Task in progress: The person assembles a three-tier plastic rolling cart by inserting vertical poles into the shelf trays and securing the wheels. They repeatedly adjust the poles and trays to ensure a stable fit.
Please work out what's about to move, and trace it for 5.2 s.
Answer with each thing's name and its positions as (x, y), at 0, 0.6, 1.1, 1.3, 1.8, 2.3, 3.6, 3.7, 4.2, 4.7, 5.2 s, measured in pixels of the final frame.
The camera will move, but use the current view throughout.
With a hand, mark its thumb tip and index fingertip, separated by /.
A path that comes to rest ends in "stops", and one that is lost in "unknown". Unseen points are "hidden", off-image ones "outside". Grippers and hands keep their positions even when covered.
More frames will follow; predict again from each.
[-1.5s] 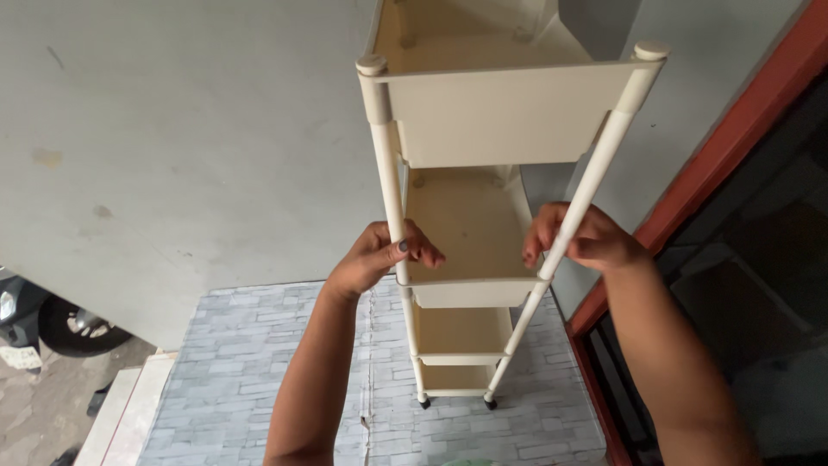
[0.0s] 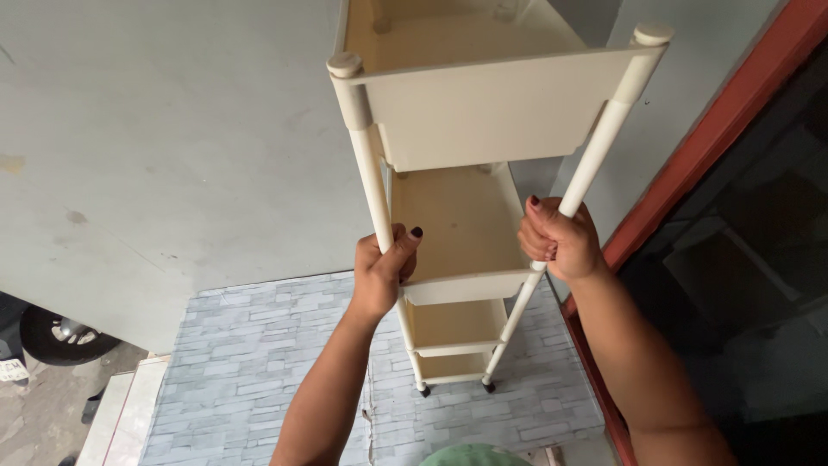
cream plastic tiered rolling cart: (463, 233) (475, 249) (481, 252) (483, 248) (489, 240) (492, 232) (483, 271) (481, 277) (471, 293) (475, 287) (467, 304)
left hand: (415, 230)/(400, 260) (399, 299)/(387, 277) (432, 341)/(428, 321) (429, 337)/(428, 317) (429, 317)/(429, 299) (434, 317)/(435, 297) (445, 375)/(448, 367) (444, 374)/(442, 375) (432, 358)/(431, 373) (445, 357)/(436, 363) (430, 384)/(435, 374)
right hand: (540, 196)/(559, 236) (610, 260)/(596, 253) (529, 335)/(521, 319) (527, 331)/(518, 321) (527, 327)/(520, 318) (531, 307)/(524, 296) (487, 380)/(491, 380) (487, 370)/(496, 380) (493, 354)/(497, 366) (495, 340)/(499, 355) (507, 373)/(503, 360)

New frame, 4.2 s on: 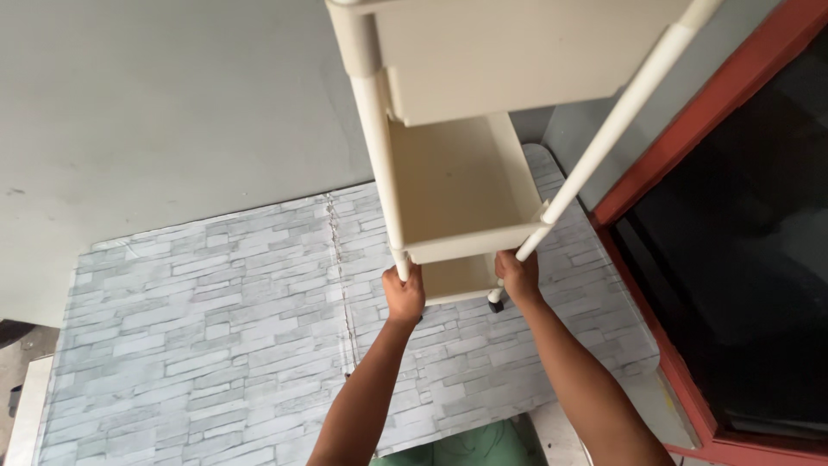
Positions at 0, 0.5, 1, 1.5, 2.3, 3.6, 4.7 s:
cream plastic tiered rolling cart: (463, 162) (468, 150) (458, 175) (437, 197) (443, 203) (385, 190) (391, 177)
left hand: (414, 260)/(416, 281) (433, 255)/(421, 265) (415, 293)/(421, 280) (423, 333)/(428, 316) (448, 350)/(454, 331) (437, 317)/(443, 313) (452, 311)/(453, 306)
right hand: (499, 245)/(506, 259) (500, 226)/(506, 247) (518, 268)/(512, 253) (515, 288)/(522, 260) (441, 357)/(455, 344) (463, 321)/(469, 309) (472, 314)/(469, 309)

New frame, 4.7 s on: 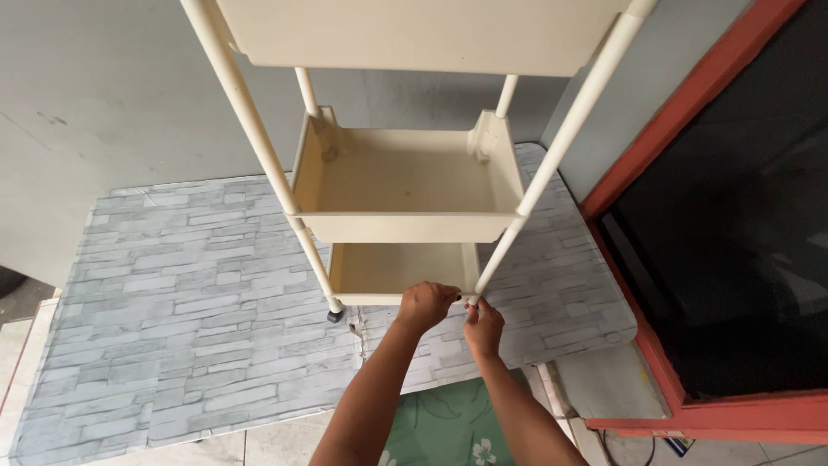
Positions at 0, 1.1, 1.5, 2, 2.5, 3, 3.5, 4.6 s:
cream plastic tiered rolling cart: (408, 168) (399, 175) (400, 176) (400, 179) (446, 169) (462, 165) (465, 170) (467, 173)
left hand: (455, 295)/(457, 293) (453, 296)/(453, 295) (455, 297)/(455, 290) (332, 327)/(329, 315) (347, 306)/(346, 278) (364, 306)/(366, 279) (375, 309)/(371, 291) (376, 301)/(373, 295)
right hand: (471, 306)/(469, 302) (467, 303)/(469, 300) (470, 308)/(471, 292) (485, 289)/(486, 268) (513, 274)/(511, 263) (532, 265)/(530, 255) (471, 288)/(467, 277) (362, 270)/(356, 251)

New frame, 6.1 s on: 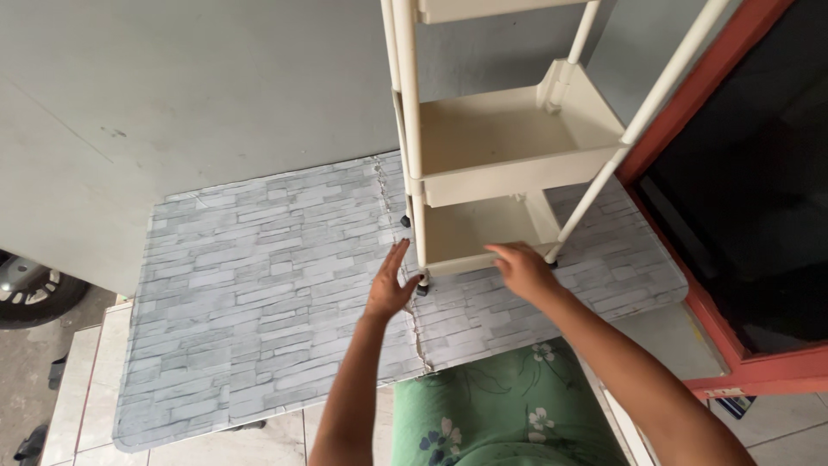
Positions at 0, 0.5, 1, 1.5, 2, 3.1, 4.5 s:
cream plastic tiered rolling cart: (507, 145) (498, 139) (483, 142) (487, 143) (490, 145) (455, 166) (472, 165)
left hand: (419, 278)/(404, 242) (418, 267)/(420, 252) (440, 281)/(442, 274) (432, 259)/(421, 240) (404, 216)/(398, 202) (456, 293)/(457, 276) (496, 297)/(496, 294)
right hand: (496, 261)/(487, 245) (535, 256)/(532, 245) (535, 234)/(531, 222) (524, 248)/(533, 229) (513, 255)/(516, 225) (485, 321)/(490, 301) (505, 309)/(516, 305)

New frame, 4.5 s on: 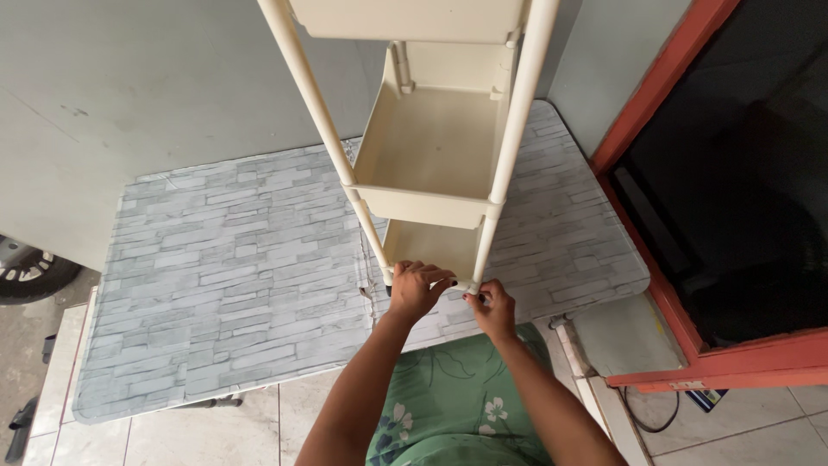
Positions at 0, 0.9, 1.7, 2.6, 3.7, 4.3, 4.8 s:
cream plastic tiered rolling cart: (433, 149) (433, 146) (430, 147) (437, 144) (384, 134) (372, 137) (365, 137)
left hand: (450, 281)/(451, 277) (451, 277)/(450, 274) (451, 277)/(449, 275) (379, 270)/(362, 247) (347, 264)/(344, 250) (353, 242)/(348, 231) (354, 225)/(352, 251)
right hand: (466, 294)/(477, 290) (469, 292)/(473, 278) (464, 291)/(475, 285) (471, 278)/(476, 258) (440, 246)/(437, 238) (429, 239)/(428, 231) (415, 208)/(429, 226)

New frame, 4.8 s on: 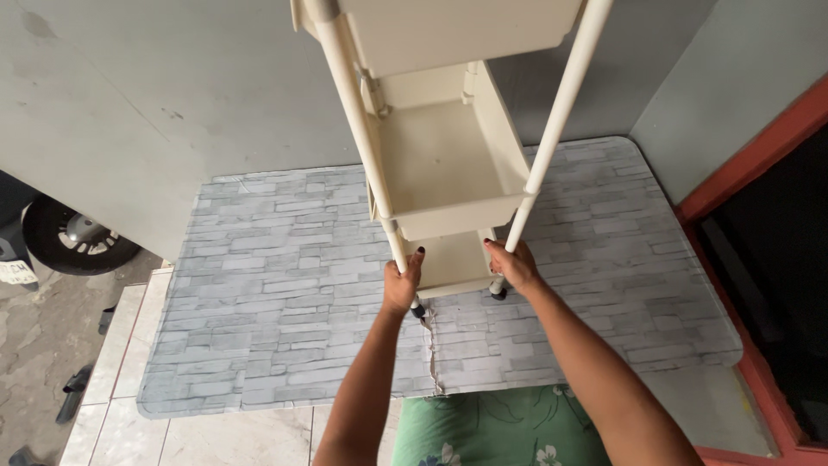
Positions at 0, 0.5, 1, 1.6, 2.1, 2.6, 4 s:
cream plastic tiered rolling cart: (442, 162) (447, 158) (445, 173) (458, 181) (444, 182) (442, 176) (440, 171)
left hand: (421, 252)/(416, 277) (418, 251)/(410, 264) (463, 292)/(463, 281) (472, 310)/(475, 305) (457, 314)/(463, 308) (457, 303)/(463, 297) (450, 292)/(456, 286)
right hand: (487, 240)/(499, 260) (489, 242)/(494, 253) (519, 310)/(518, 290) (515, 324)/(515, 305) (504, 326)/(503, 309) (502, 324)/(504, 301) (488, 302)/(488, 296)

